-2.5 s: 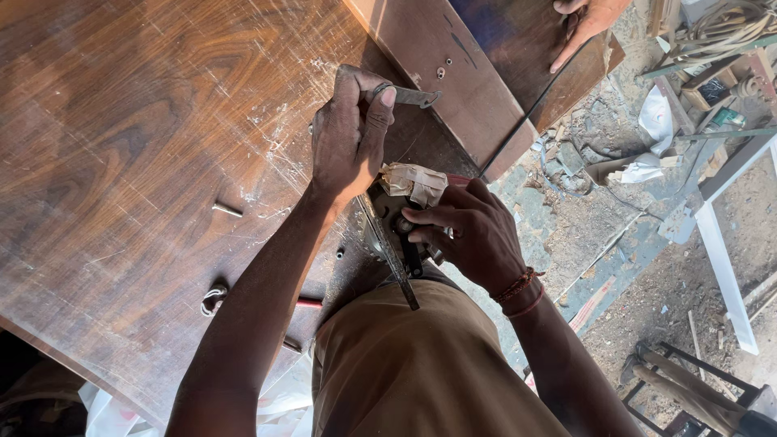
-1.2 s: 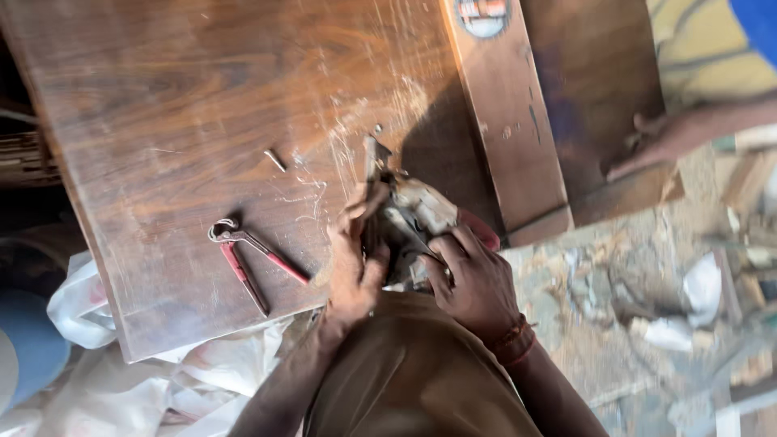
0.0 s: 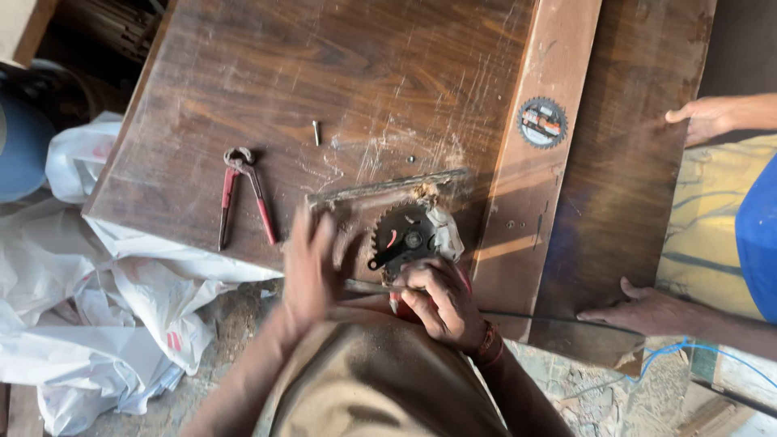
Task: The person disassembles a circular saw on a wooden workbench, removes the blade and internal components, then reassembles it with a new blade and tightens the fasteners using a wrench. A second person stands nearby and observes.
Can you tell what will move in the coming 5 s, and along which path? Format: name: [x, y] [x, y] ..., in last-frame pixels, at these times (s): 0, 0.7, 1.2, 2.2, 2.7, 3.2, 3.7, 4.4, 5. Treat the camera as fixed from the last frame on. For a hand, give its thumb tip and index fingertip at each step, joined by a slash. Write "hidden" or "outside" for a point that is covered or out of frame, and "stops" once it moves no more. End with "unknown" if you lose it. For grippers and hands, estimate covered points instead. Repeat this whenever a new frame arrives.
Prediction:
red circular saw: [410, 237] [400, 234] [396, 233] [394, 233] [397, 234] [399, 218] [391, 209] [431, 226] [424, 227]
flat silver wrench: hidden [480, 221] [406, 219] [421, 224] [420, 228] [416, 225] [407, 226] [432, 246] [460, 253]
black ring wrench: [390, 254] [384, 240] [381, 241] [376, 242] [382, 252] [377, 239] [372, 230] [394, 244] [416, 257]
worn silver saw blade: [404, 237] [396, 225] [392, 223] [391, 219] [391, 226] [392, 216] [385, 214] [401, 225] [416, 236]
round metal flange washer: [413, 240] [402, 227] hidden hidden hidden hidden hidden hidden [417, 235]
short blade bolt: [413, 240] [402, 226] hidden hidden hidden hidden hidden hidden [417, 235]
left hand: [350, 249]/[340, 211] [388, 243]/[370, 228] [389, 245]/[356, 201] [395, 250]/[390, 226] [383, 283]/[393, 233] [360, 281]/[388, 228] [366, 276]/[392, 199] [405, 278]/[409, 208] [417, 297]/[407, 212]
right hand: [405, 289]/[405, 283] [507, 248]/[502, 234] [430, 257]/[414, 218] [445, 238]/[421, 212] [453, 236]/[418, 218] [454, 232]/[417, 214] [437, 243]/[408, 215] [423, 268]/[431, 244] [439, 260]/[447, 250]

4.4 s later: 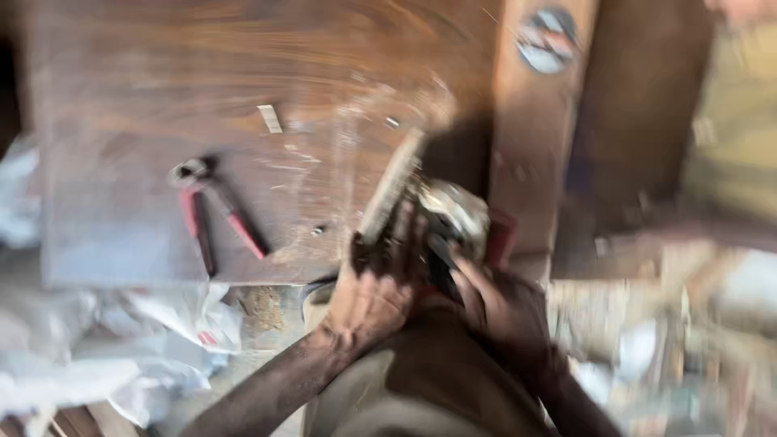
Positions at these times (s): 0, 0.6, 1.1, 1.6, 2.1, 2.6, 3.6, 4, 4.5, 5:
red circular saw: [437, 231] [432, 239] [433, 252] [443, 252] [452, 253] [449, 241] [434, 246] stops
flat silver wrench: [447, 255] [478, 251] [441, 261] [478, 235] [455, 241] [472, 289] [431, 247] [440, 246] stops
black ring wrench: [410, 278] [435, 282] [442, 294] [444, 282] [448, 283] stops
worn silver saw blade: [407, 248] [427, 253] [430, 271] [435, 258] [441, 264] [437, 262] [432, 274] stops
left hand: [427, 295]/[406, 220] [449, 318]/[407, 229] [454, 325]/[418, 238] [446, 316]/[419, 236] [451, 315]/[423, 234] [460, 318]/[417, 236] [464, 319]/[415, 236] [460, 316]/[416, 236] [464, 319]/[421, 236] [457, 322]/[423, 238]
right hand: [445, 282]/[445, 254] [458, 266]/[463, 249] [445, 268]/[446, 254] [481, 250]/[468, 226] [456, 251]/[440, 240] [475, 319]/[480, 278] [426, 257]/[446, 241] [428, 271]/[455, 244] [437, 273]/[446, 246] [438, 268]/[440, 249]

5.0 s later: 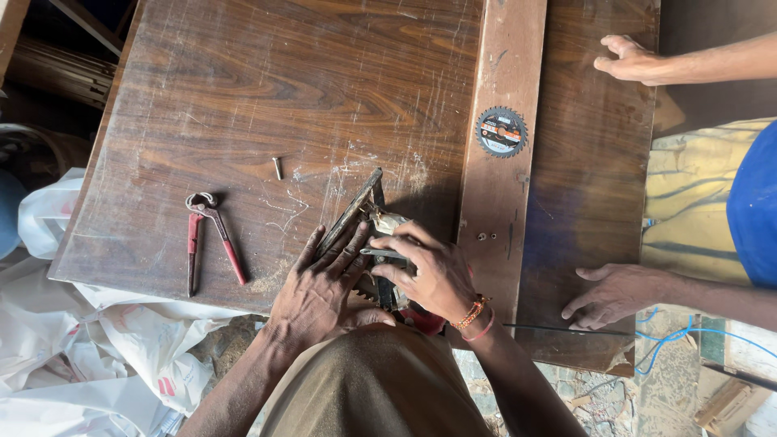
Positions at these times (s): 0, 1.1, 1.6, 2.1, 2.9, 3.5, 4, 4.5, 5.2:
red circular saw: [382, 249] hidden hidden hidden [375, 229] [371, 234] stops
flat silver wrench: [386, 254] hidden [394, 247] [376, 250] [381, 240] [384, 233] [383, 236] [387, 241] [389, 239]
black ring wrench: [385, 289] hidden hidden hidden [366, 266] stops
worn silver saw blade: [374, 277] hidden hidden hidden [363, 250] stops
right hand: [380, 268]/[386, 255] [401, 268]/[410, 259] [395, 260]/[395, 260] [357, 262]/[390, 256] [367, 247]/[376, 236] [362, 242]/[378, 228] [360, 253]/[380, 231] [372, 247]/[380, 233] [373, 243]/[373, 226]

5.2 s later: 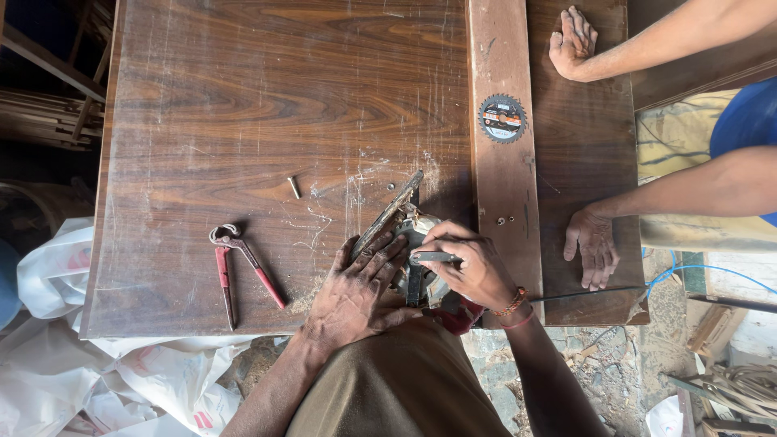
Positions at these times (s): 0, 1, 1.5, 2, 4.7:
flat silver wrench: [435, 256] [423, 255] [429, 250] [440, 228] [423, 231]
right hand: [420, 262]/[417, 246] [406, 266]/[420, 251] [410, 266]/[414, 247] [433, 239]/[434, 230] [418, 238]/[426, 235]

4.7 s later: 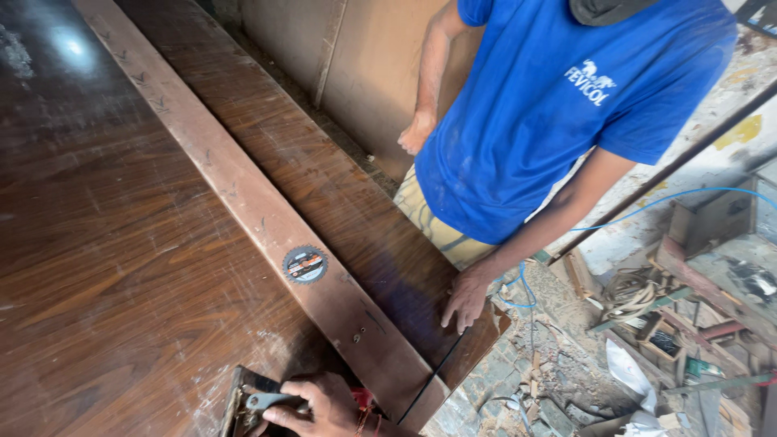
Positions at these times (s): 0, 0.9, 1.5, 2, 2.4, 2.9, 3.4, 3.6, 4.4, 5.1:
flat silver wrench: [273, 399] [291, 368] [288, 367] [287, 370] [289, 367] outside outside outside outside outside
black ring wrench: hidden outside outside outside outside outside outside outside [293, 425] outside
round metal flange washer: hidden hidden hidden hidden [282, 416] [282, 416] [282, 416] [282, 416] [268, 432] outside
short blade bolt: hidden hidden hidden hidden [195, 426] hidden hidden hidden outside outside
right hand: [270, 411]/[282, 399] [276, 383]/[292, 381] [277, 382]/[289, 380] [278, 383]/[292, 381] [277, 378]/[285, 374] [279, 372]/[275, 347] outside outside [309, 420]/[306, 415] outside

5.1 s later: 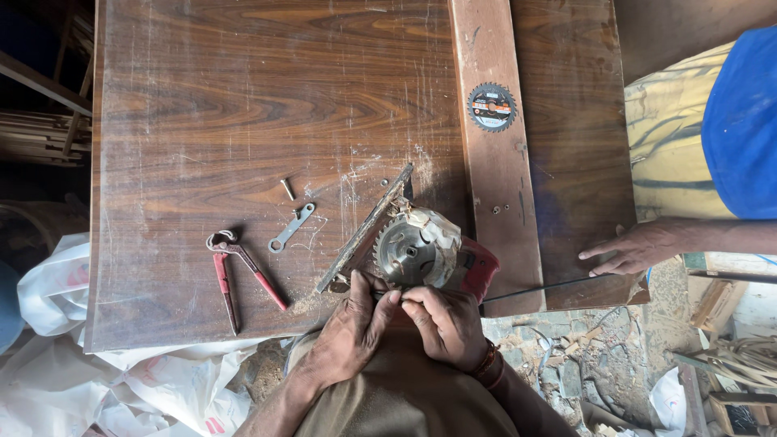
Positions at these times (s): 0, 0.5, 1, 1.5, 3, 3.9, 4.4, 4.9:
red circular saw: [415, 249] [415, 249] [415, 249] [415, 249] [415, 249] [415, 249] [415, 249] [434, 246]
black ring wrench: [398, 291] [514, 252] [524, 255] [502, 255] [508, 246] stops
worn silver saw blade: [407, 251] [407, 251] [407, 251] [407, 251] [425, 244] [249, 201] [263, 188] [279, 180]
round metal flange washer: [379, 289] [280, 251] [299, 227] hidden [298, 217] stops
left hand: [393, 305]/[381, 286] [289, 259]/[286, 246] [304, 230]/[300, 218] [299, 219]/[299, 213] [408, 261]/[413, 256] [245, 234]/[248, 231] [241, 198]/[226, 188] [409, 222]/[402, 216]
right hand: [412, 300]/[409, 296] [529, 261]/[518, 262] [528, 262]/[524, 255] [504, 259]/[509, 254] [507, 251]/[519, 252] stops

